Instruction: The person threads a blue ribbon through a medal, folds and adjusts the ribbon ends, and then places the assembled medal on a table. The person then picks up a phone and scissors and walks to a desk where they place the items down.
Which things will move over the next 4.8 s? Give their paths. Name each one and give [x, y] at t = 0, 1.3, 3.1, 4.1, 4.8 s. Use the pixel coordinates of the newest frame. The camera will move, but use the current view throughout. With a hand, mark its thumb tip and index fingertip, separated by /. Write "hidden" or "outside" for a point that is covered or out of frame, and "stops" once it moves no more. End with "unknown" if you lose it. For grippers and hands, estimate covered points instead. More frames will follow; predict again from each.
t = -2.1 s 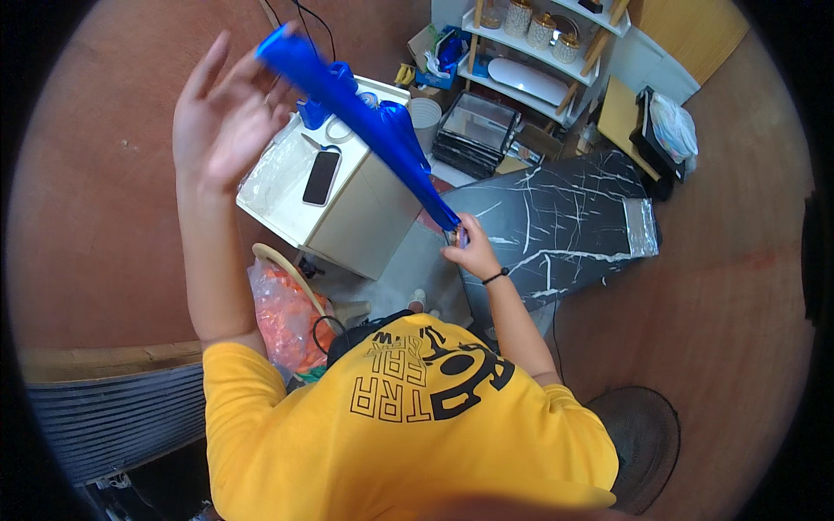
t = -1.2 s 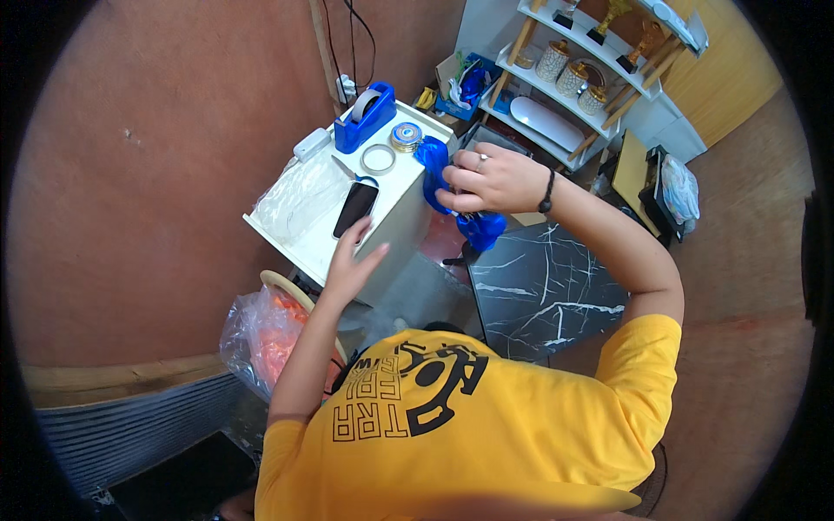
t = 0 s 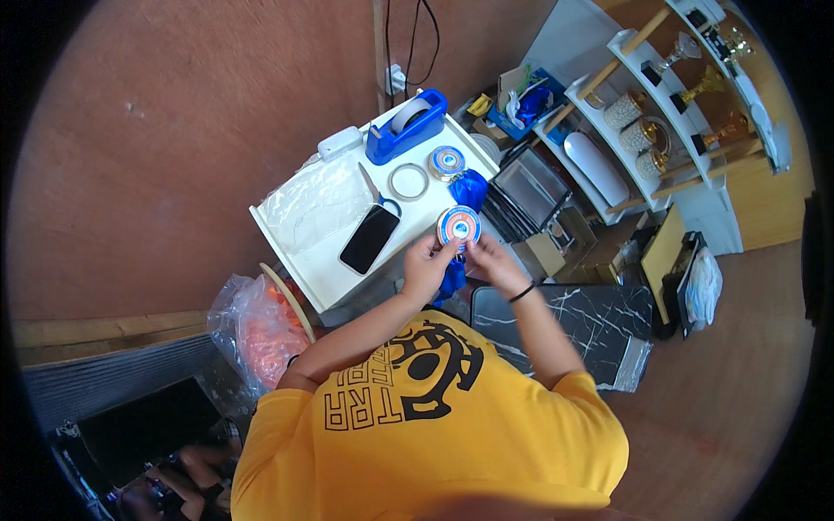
medal with blue ribbon: [457, 228] [423, 190] [416, 183] stops
clear plastic bag: [310, 206] [310, 206] [310, 206] [290, 200] [333, 217]
left hand: [455, 242]/[457, 237] [384, 217]/[379, 214] [423, 219]/[425, 203] [278, 238]/[257, 235] [278, 261]/[282, 261]
right hand: [467, 242]/[460, 236] [428, 197]/[432, 207] [434, 209]/[439, 190] [364, 212]/[370, 210] [402, 214]/[400, 209]

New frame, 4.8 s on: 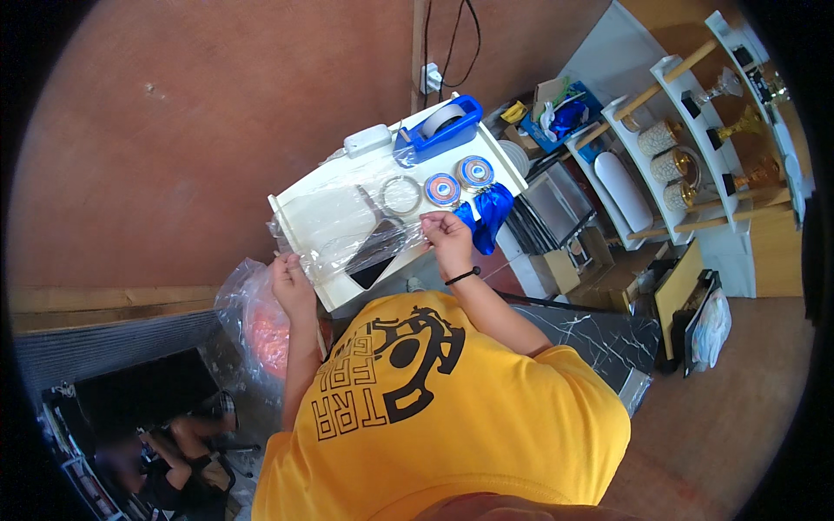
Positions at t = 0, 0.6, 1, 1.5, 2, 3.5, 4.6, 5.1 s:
clear plastic bag: [352, 219] [384, 220] [397, 229] [415, 218] [419, 217] [302, 267] [343, 218] [333, 223]
roll of clear tape: [400, 195] [400, 195] [400, 195] [400, 195] [400, 195] [399, 195] [325, 213] [325, 213]
left hand: [292, 256]/[296, 257] [319, 249]/[319, 252] [308, 221]/[311, 216] [252, 226]/[258, 226] [324, 248]/[304, 246] [277, 285]/[273, 275] [343, 230]/[323, 208] [385, 259]/[368, 256]
right hand: [423, 222]/[422, 217] [463, 185]/[459, 185] [470, 189]/[467, 186] [487, 188]/[483, 190] [483, 183]/[479, 183] [419, 211]/[406, 205] [381, 192]/[382, 184] [399, 227]/[414, 225]

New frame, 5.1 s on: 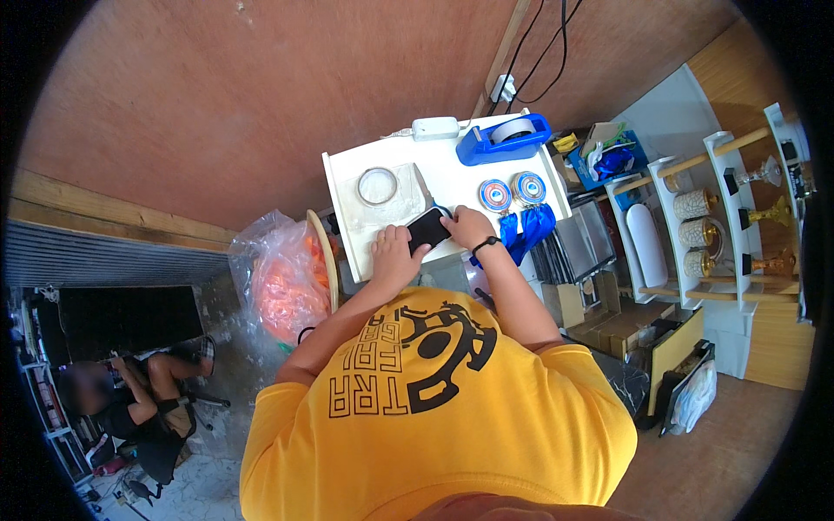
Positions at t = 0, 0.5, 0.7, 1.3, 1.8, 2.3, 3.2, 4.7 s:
phone in pink case: [422, 232] [418, 238] [418, 238] [421, 235] [437, 233] [374, 255] [358, 276] [353, 276]
blue-handled scissors: [429, 199] [429, 199] [429, 198] [457, 172] [534, 174] [407, 236] [357, 275] [352, 274]
blue tape dispenser: [504, 139] [504, 139] [504, 139] [504, 139] [504, 139] [504, 139] [506, 138] [461, 186]
left hand: [424, 246]/[408, 238] [376, 234]/[367, 230] [399, 251]/[384, 226] [429, 255]/[424, 220] [437, 255]/[427, 209] [377, 246]/[381, 216] [359, 268]/[358, 234] [358, 266]/[359, 233]
right hand: [443, 220]/[457, 221] [448, 212]/[456, 210] [450, 209]/[450, 208] [472, 187]/[476, 185] [525, 185]/[528, 174] [416, 243]/[408, 228] [457, 149]/[487, 145] [465, 228]/[481, 209]

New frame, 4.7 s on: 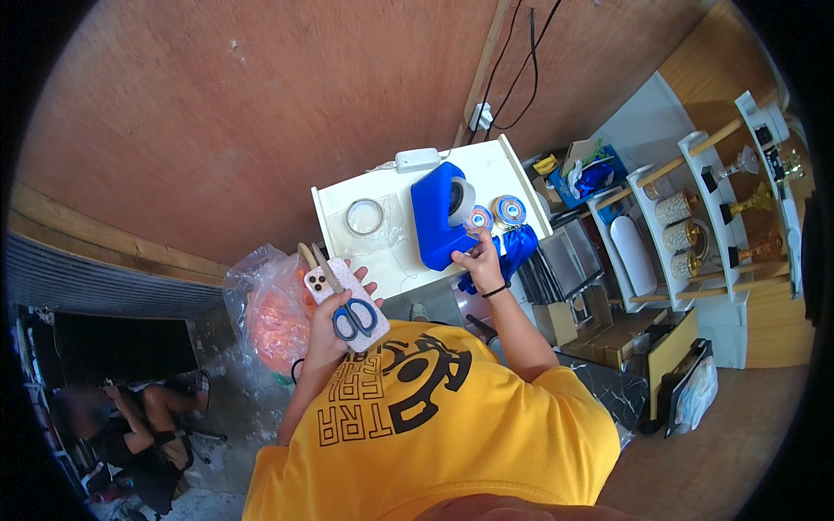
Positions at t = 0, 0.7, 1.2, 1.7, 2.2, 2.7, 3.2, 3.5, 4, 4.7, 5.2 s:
phone in pink case: [345, 305] [348, 302] [357, 301] [254, 393] [266, 487] outside outside outside outside outside outside
blue-handled scissors: [344, 302] [346, 299] [356, 297] [251, 392] [263, 486] outside outside outside outside outside outside
blue tape dispenser: [443, 215] [435, 213] [423, 210] [423, 210] [423, 210] [423, 210] hidden hidden hidden hidden hidden
left hand: [349, 295]/[349, 264] [350, 291]/[348, 262] [359, 289]/[353, 262] [245, 385]/[232, 368] [254, 486]/[251, 478] outside outside outside outside outside outside/[138, 520]
right hand: [450, 255]/[464, 236] [450, 263]/[452, 242] [472, 253]/[472, 215] [484, 193]/[498, 169] [288, 334]/[275, 315] [191, 409]/[175, 404] [143, 440]/[135, 439] [153, 485]/[148, 488] [160, 511]/[156, 513] [143, 517]/[140, 517] [131, 507]/[132, 506]

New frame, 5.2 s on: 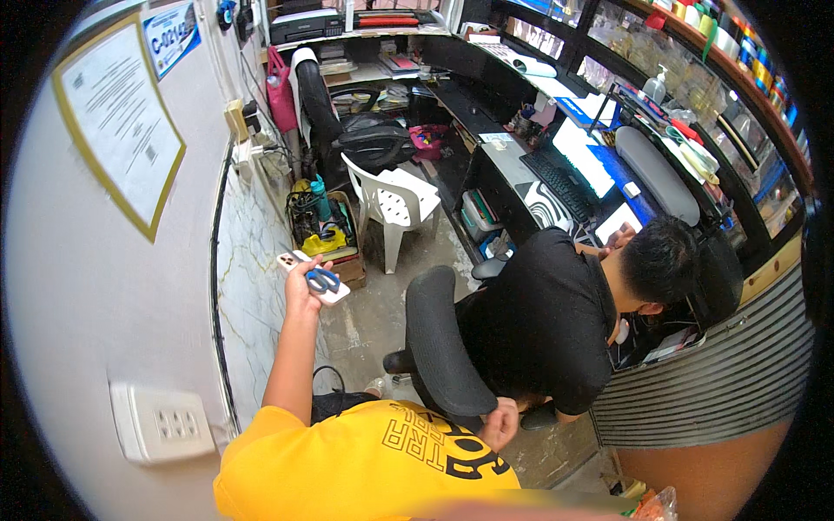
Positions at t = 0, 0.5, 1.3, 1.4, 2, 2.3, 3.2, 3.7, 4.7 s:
phone in pink case: [314, 277] [369, 233] [410, 210] [413, 214] [434, 189] [433, 150] [508, 163] [512, 173] [516, 182]
blue-handled scissors: [317, 275] [375, 230] [412, 200] [413, 204] [435, 171] [431, 134] [509, 157] [513, 166] [515, 178]
left hand: [312, 263]/[311, 258] [373, 219]/[372, 218] [420, 212]/[424, 214] [423, 221]/[430, 223] [443, 210]/[455, 209] [438, 176]/[446, 178] [376, 170]/[367, 157] [352, 205]/[329, 194] [361, 185]/[339, 180]
right hand: [488, 411]/[491, 413] [516, 399]/[523, 400] [441, 280]/[461, 278] [438, 263]/[457, 261] [421, 198]/[459, 209] [405, 164]/[445, 165] [503, 183]/[513, 166] [509, 192]/[519, 177] [511, 200]/[524, 184]

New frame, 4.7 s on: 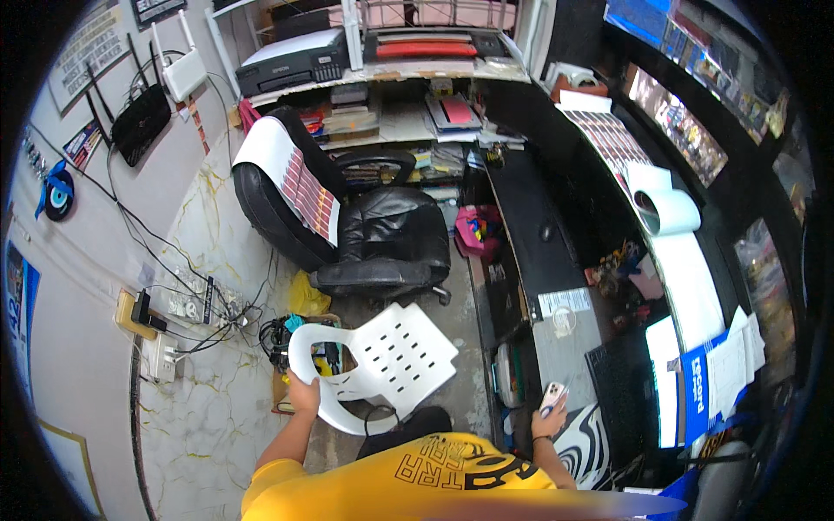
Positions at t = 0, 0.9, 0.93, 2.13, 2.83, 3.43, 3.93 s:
phone in pink case: [554, 400] [551, 404] [551, 404] [550, 317] [554, 276] [560, 278] [560, 278]
blue-handled scissors: [551, 405] [555, 411] [555, 411] [563, 312] [566, 270] stops
white plastic chair: [375, 366] [376, 380] [376, 379] [398, 321] hidden hidden hidden
left hand: [316, 380]/[287, 368] [305, 388]/[280, 365] [304, 388]/[280, 364] [427, 242]/[429, 222] [515, 202]/[522, 191] [628, 203]/[637, 185] [635, 220]/[643, 206]
right hand: [537, 415]/[568, 395] [534, 417]/[565, 398] [534, 417]/[565, 398] [534, 341]/[554, 316] [536, 298]/[555, 280] [564, 346]/[581, 340] [686, 418]/[679, 403]

